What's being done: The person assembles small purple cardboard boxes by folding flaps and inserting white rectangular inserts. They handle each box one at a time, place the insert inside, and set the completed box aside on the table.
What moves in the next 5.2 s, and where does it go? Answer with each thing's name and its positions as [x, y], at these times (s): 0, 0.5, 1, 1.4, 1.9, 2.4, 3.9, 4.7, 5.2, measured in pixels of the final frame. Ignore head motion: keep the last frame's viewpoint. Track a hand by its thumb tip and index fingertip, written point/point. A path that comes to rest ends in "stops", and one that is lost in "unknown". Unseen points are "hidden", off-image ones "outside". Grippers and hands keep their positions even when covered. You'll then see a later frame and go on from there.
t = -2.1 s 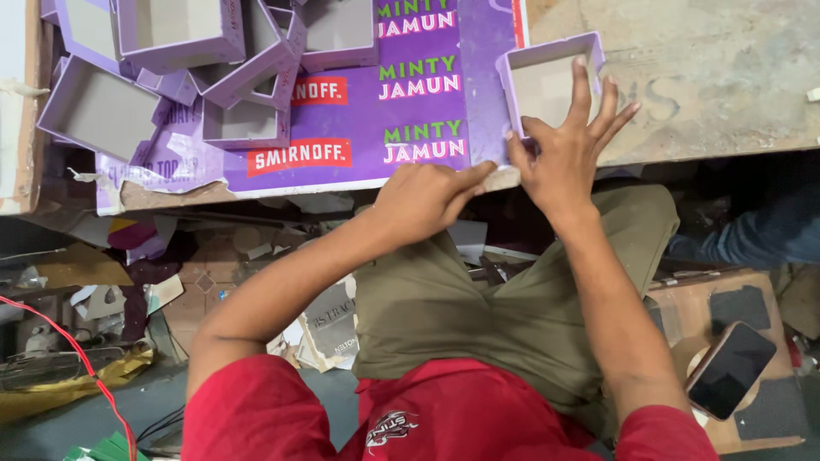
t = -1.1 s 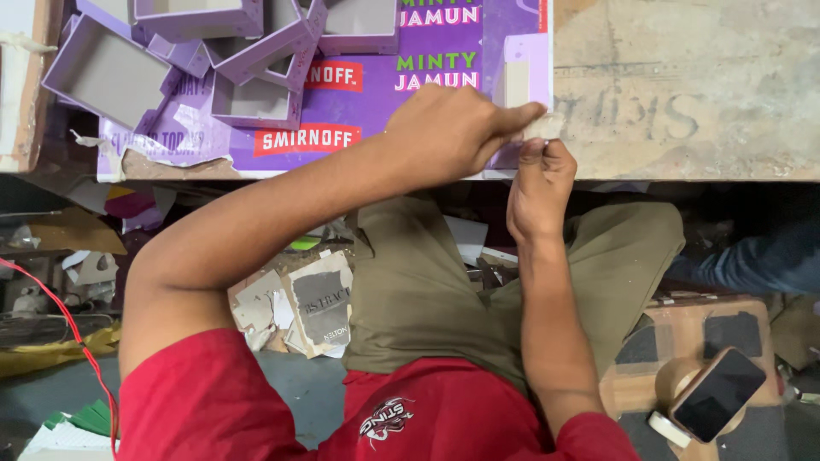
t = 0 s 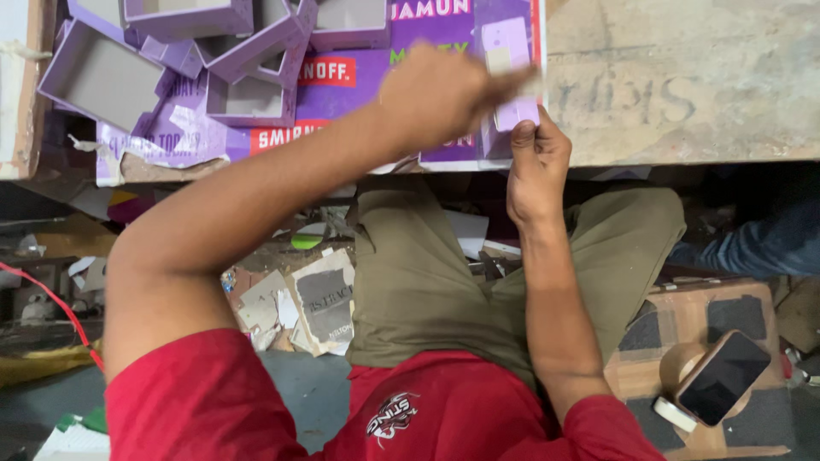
small purple cardboard box: [509, 83] [502, 69] [508, 79] [507, 69] [506, 87] [529, 74] [522, 61] [503, 62] [498, 65]
flat wooden folding stick: [523, 85] [518, 105] [527, 112] [536, 119] hidden hidden [503, 66] [508, 129] [497, 60]
left hand: [491, 103]/[519, 72] [487, 117]/[516, 80] [454, 7]/[446, 13] [509, 127]/[531, 95] [476, 53]/[481, 35] unknown
right hand: [524, 125]/[504, 117] [528, 112]/[510, 119] [526, 120]/[501, 107] [525, 123]/[507, 125] [519, 128]/[506, 106] [482, 141]/[493, 127] [511, 100]/[525, 60] [505, 103]/[517, 67] [502, 103]/[513, 68]

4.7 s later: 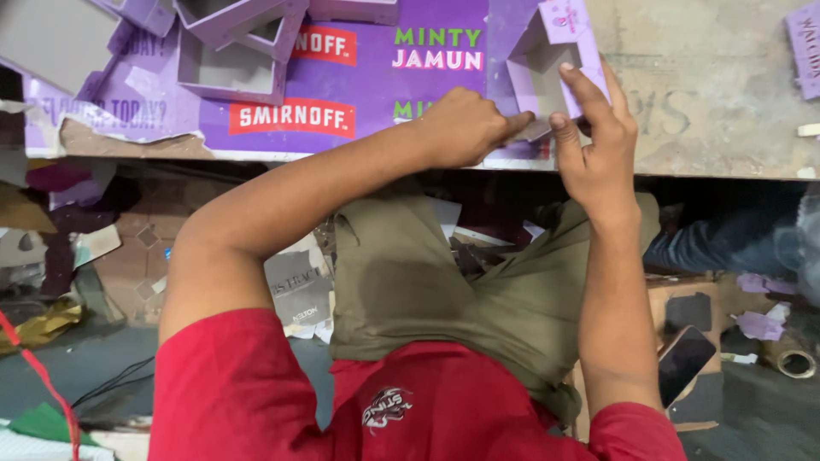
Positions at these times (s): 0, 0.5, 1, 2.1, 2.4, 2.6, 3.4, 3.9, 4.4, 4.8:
small purple cardboard box: [553, 64] [548, 67] [552, 73] [582, 66] [552, 52] [538, 23] hidden hidden hidden hidden
flat wooden folding stick: [532, 129] [524, 57] [534, 120] [468, 38] [485, 17] [488, 1] [498, 23] [504, 11] outside [499, 0]
left hand: [499, 134]/[528, 108] [490, 88]/[519, 57] [498, 125]/[525, 103] [490, 18]/outside outside outside outside outside/[518, 7] outside outside
right hand: [552, 106]/[567, 70] [548, 106]/[562, 70] [552, 106]/[563, 66] [665, 85]/[646, 50] [624, 59]/[615, 28] [604, 41]/[618, 2] outside outside outside [778, 56]/[796, 55]

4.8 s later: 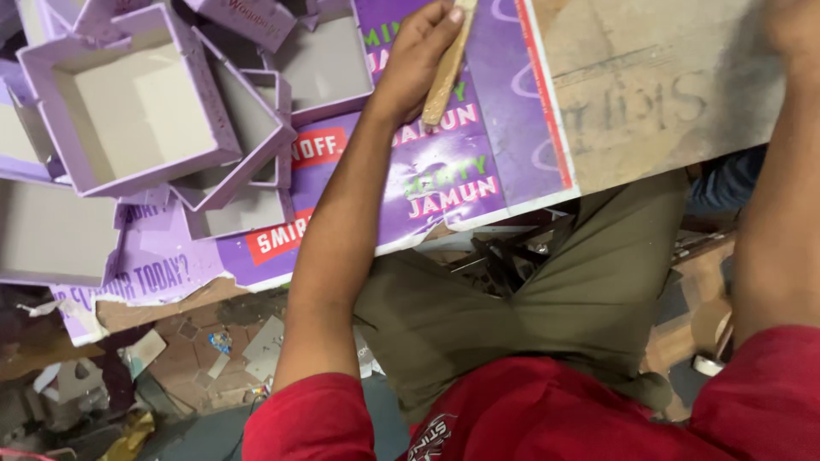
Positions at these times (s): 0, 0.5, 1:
flat wooden folding stick: [448, 61] [444, 63] [461, 83]
small purple cardboard box: hidden [671, 67] [625, 64]
left hand: [457, 17]/[465, 34] [451, 13]/[459, 30] [475, 51]/[481, 46]
right hand: [747, 2]/outside [710, 57]/[756, 40] [686, 72]/[684, 18]

